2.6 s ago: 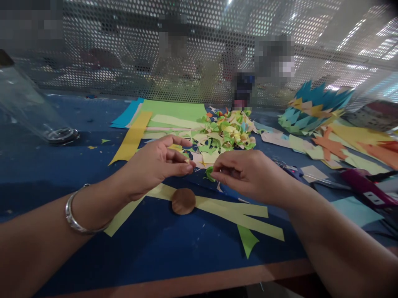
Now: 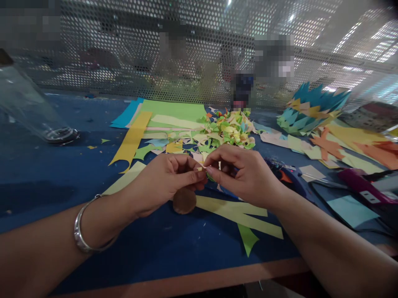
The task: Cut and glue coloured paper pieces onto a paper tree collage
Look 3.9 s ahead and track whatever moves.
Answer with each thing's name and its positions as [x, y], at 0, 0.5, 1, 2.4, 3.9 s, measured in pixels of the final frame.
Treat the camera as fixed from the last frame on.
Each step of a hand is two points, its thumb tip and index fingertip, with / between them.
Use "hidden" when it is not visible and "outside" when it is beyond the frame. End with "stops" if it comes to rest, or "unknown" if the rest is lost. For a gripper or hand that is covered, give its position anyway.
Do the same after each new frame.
green folded paper flower: [212, 174] [212, 174] [212, 174] [212, 174] [206, 160]
left hand: [210, 175]/[205, 179] [209, 176]/[205, 183] [208, 179]/[205, 184] [197, 172]/[197, 177] [208, 165]/[203, 163]
right hand: [210, 171]/[206, 171] [209, 174]/[203, 173] [209, 174]/[203, 172] [220, 159]/[218, 160] [212, 165]/[214, 165]

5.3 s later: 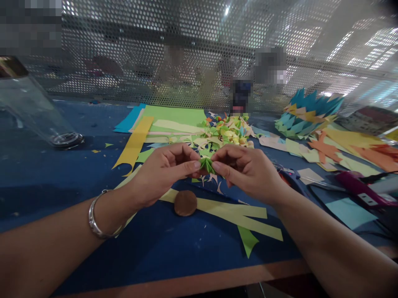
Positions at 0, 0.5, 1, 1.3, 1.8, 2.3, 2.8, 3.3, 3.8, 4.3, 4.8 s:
green folded paper flower: [206, 164] [207, 167] [206, 168] [205, 174] [201, 185] [200, 191] [207, 171] [208, 169] [208, 171] stops
left hand: [204, 164]/[200, 164] [206, 162]/[201, 166] [206, 168]/[204, 165] [197, 171]/[203, 171] [201, 183]/[199, 180] [206, 179]/[203, 180] [198, 172]/[202, 172] [200, 173]/[203, 171] [201, 178]/[202, 174] [201, 174]/[202, 172] [195, 173]/[201, 174]
right hand: [211, 168]/[211, 168] [215, 167]/[213, 169] [214, 169]/[211, 170] [213, 175]/[209, 176] [210, 188]/[199, 178] [208, 195]/[200, 189] [215, 175]/[211, 173] [216, 174]/[210, 172] [215, 175]/[213, 172] [214, 175]/[211, 171] [211, 176]/[211, 176]

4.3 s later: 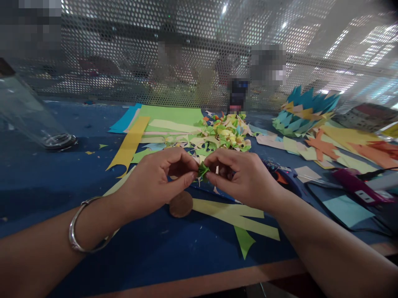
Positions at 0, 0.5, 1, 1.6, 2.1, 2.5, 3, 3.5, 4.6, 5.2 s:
green folded paper flower: [203, 171] [200, 172] [201, 175] [197, 176] [196, 169] [194, 170] [193, 173] [191, 172] [195, 175] [194, 173]
left hand: [195, 175]/[197, 173] [190, 174]/[196, 174] [194, 172]/[196, 179] [193, 180]/[195, 180] [193, 170]/[189, 169] [194, 170]/[187, 173] [192, 173]/[185, 173] [191, 168]/[184, 168] [187, 175]/[189, 177] [193, 174]/[193, 176]
right hand: [209, 175]/[206, 172] [206, 177]/[206, 176] [205, 178]/[205, 178] [198, 182]/[204, 183] [198, 178]/[200, 177] [199, 176]/[197, 172] [199, 178]/[195, 174] [196, 178]/[194, 174] [201, 176]/[197, 177] [201, 174]/[199, 177]

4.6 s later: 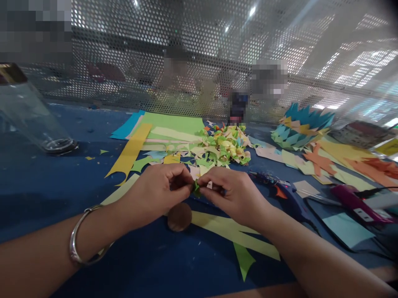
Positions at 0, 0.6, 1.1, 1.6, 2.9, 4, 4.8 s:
green folded paper flower: [197, 187] [196, 185] [196, 189] [200, 186] [197, 172] [201, 187] [200, 190]
blue hot glue gun: [284, 189] [284, 189] [284, 189] [284, 189] [284, 189] [258, 198] [258, 201]
right hand: [203, 188]/[199, 189] [203, 187]/[201, 190] [200, 191]/[200, 195] [205, 189]/[202, 194] [294, 201]/[296, 199] [248, 217]/[261, 237] [248, 220]/[256, 239]

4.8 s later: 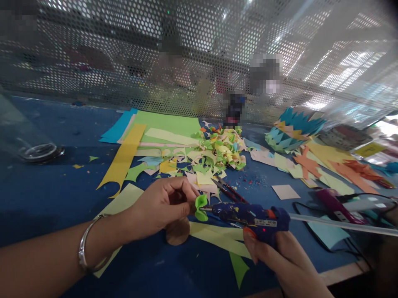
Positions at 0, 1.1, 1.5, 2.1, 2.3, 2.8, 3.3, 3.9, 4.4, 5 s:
green folded paper flower: [201, 208] [199, 201] [190, 179] [182, 165] [182, 167] [184, 172] [185, 171] [184, 170] [185, 173] [184, 174]
blue hot glue gun: [256, 219] [264, 216] [265, 196] [260, 193] stops
left hand: [198, 207]/[193, 207] [200, 201]/[193, 200] [191, 177]/[182, 178] [185, 169]/[177, 164] [184, 174]/[177, 167] [182, 173]/[179, 172] [186, 173]/[181, 171] [184, 171]/[180, 170] [187, 172]/[181, 172] [181, 174]/[179, 172]
right hand: [246, 234]/[253, 251] [249, 232]/[257, 254] [262, 201]/[275, 225] [264, 193]/[270, 195] [218, 198]/[218, 199] [196, 197]/[195, 197] [196, 195]/[193, 199] [201, 193]/[196, 194] [200, 194]/[195, 198] [205, 202]/[200, 203]

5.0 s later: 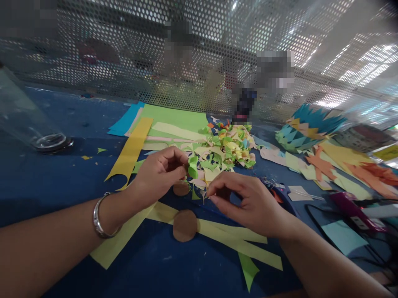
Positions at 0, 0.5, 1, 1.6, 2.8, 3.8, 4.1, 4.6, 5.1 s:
green folded paper flower: [193, 168] [199, 181] [200, 182] [194, 171] [200, 188] [203, 193] [204, 185] [206, 185] [203, 180]
small curled yellow paper sliver: [205, 196] [212, 195] [202, 212] [202, 212] [210, 189] [208, 193] [210, 185] [210, 185] [209, 180]
left hand: [190, 169]/[188, 166] [196, 184]/[194, 179] [197, 183]/[194, 179] [191, 171]/[189, 169] [194, 189]/[196, 183] [197, 195]/[200, 191] [198, 189]/[198, 184] [196, 187]/[197, 187] [195, 183]/[193, 182]
right hand: [215, 198]/[210, 199] [219, 193]/[214, 192] [222, 190]/[220, 187] [211, 212]/[203, 207] [220, 193]/[213, 192] [217, 198]/[208, 197] [216, 191]/[212, 182] [215, 188]/[213, 180] [214, 187]/[214, 177]

